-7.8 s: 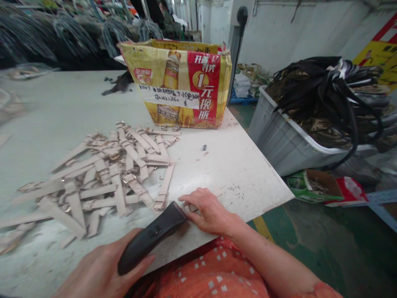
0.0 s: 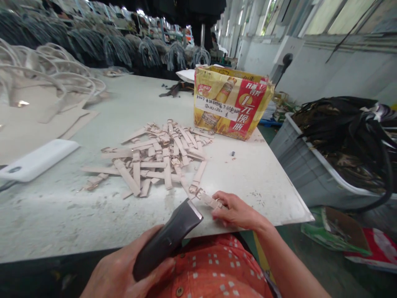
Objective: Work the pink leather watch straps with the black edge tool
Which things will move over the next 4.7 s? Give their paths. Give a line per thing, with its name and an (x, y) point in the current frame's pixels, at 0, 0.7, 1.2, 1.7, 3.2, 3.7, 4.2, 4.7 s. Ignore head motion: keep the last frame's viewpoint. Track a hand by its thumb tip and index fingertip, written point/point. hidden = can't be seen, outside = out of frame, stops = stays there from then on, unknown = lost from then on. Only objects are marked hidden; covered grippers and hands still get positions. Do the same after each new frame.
black electric edge trimmer: hidden (183, 224) (199, 213) (184, 221) (179, 237) (187, 221) (194, 224) (167, 234)
pink leather buckle strap: (213, 203) (221, 205) (227, 204) (224, 204) (221, 212) (226, 210) (228, 207) (246, 161)
right hand: (212, 215)/(211, 208) (218, 210)/(211, 199) (223, 213)/(213, 186) (221, 212)/(212, 192) (221, 214)/(216, 223) (220, 217)/(215, 209) (224, 208)/(221, 206) (234, 163)/(229, 158)

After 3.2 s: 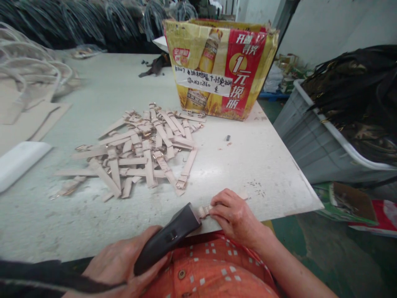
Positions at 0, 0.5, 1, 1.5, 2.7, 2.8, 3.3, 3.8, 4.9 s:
black electric edge trimmer: (168, 238) (177, 220) (184, 222) (156, 234) (170, 230) stops
pink leather buckle strap: (212, 209) (219, 205) (221, 201) (242, 147) (245, 147) stops
pink leather buckle strap: (187, 168) (187, 168) (187, 168) (187, 168) (209, 206) (210, 206) (210, 210) (216, 209) (210, 208)
left hand: (161, 250)/(164, 250) (169, 234)/(170, 233) (174, 238)/(178, 235) (147, 251)/(154, 242) (160, 246)/(165, 242) (161, 245)/(165, 241) (160, 245)/(163, 246) (158, 248)/(161, 248) (162, 248)/(166, 245)
right hand: (213, 211)/(208, 220) (214, 212)/(207, 205) (218, 201)/(214, 201) (228, 149)/(222, 144) (199, 209)/(196, 208) (199, 210)/(197, 210) (208, 212)/(202, 212) (208, 211)/(199, 204) (205, 214)/(199, 212)

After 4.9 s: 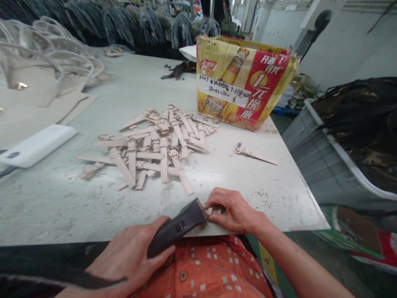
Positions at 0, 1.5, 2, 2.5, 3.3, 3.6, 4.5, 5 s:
black electric edge trimmer: (177, 228) hidden hidden (169, 222) (173, 221) (168, 221) (192, 218) (193, 212)
pink leather buckle strap: (216, 211) (206, 207) (211, 211) (213, 211) (215, 210) (215, 208) (218, 205) (220, 204)
right hand: (211, 216)/(205, 213) (199, 215)/(194, 209) (202, 214)/(193, 211) (201, 211)/(202, 215) (206, 203)/(207, 209) (207, 200)/(210, 205) (214, 191)/(209, 194) (219, 212)/(210, 196)

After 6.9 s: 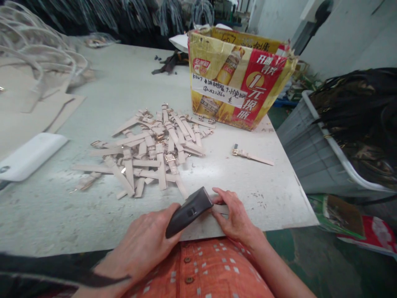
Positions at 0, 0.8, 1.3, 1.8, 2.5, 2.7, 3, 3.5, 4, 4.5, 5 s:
black electric edge trimmer: (189, 212) (185, 210) (188, 221) (182, 215) (164, 226) (166, 226) (171, 226) (167, 227) (167, 229) (170, 224) (185, 219)
pink leather buckle strap: (220, 209) (219, 208) (218, 208) (228, 185) (251, 161) stops
pink leather buckle strap: (177, 176) (177, 176) (177, 176) (177, 176) (177, 174) (200, 182) (214, 192) (212, 192) (207, 205) (207, 204) (214, 202)
left hand: (176, 225)/(178, 223) (175, 223)/(177, 217) (171, 236)/(178, 227) (170, 230)/(174, 220) (153, 241)/(159, 230) (155, 242)/(162, 231) (161, 240)/(167, 229) (159, 242)/(163, 232) (157, 241)/(162, 231) (159, 237)/(164, 233) (168, 237)/(175, 232)
right hand: (217, 212)/(212, 191) (217, 212)/(211, 190) (216, 211)/(210, 192) (231, 188)/(227, 178) (185, 184)/(181, 177) (210, 188)/(201, 184) (226, 203)/(214, 192) (203, 193)/(196, 192) (201, 209)/(185, 201) (210, 207)/(204, 203) (209, 208)/(199, 191)

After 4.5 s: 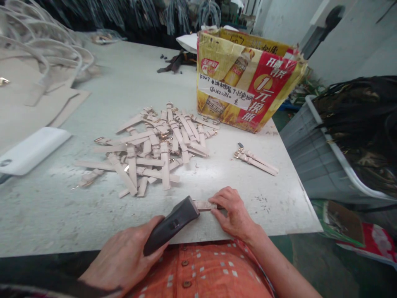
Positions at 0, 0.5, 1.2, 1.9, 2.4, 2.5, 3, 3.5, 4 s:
black electric edge trimmer: (172, 225) (187, 221) (183, 220) (180, 221) (173, 199) (169, 204) (185, 209) (169, 225) (176, 227)
pink leather buckle strap: (210, 206) (218, 204) (218, 203) (218, 203) (212, 203) (213, 203) (216, 203) (213, 211) (213, 212)
left hand: (161, 238)/(165, 234) (170, 238)/(176, 233) (167, 235)/(172, 227) (165, 234)/(169, 227) (168, 214)/(165, 209) (164, 218)/(161, 214) (176, 223)/(177, 217) (161, 239)/(162, 236) (164, 242)/(165, 241)
right hand: (213, 209)/(206, 204) (212, 210)/(203, 192) (214, 210)/(204, 192) (215, 209)/(204, 193) (215, 209)/(205, 192) (214, 210)/(205, 193) (211, 203)/(205, 202) (210, 211)/(207, 214) (205, 213)/(203, 217)

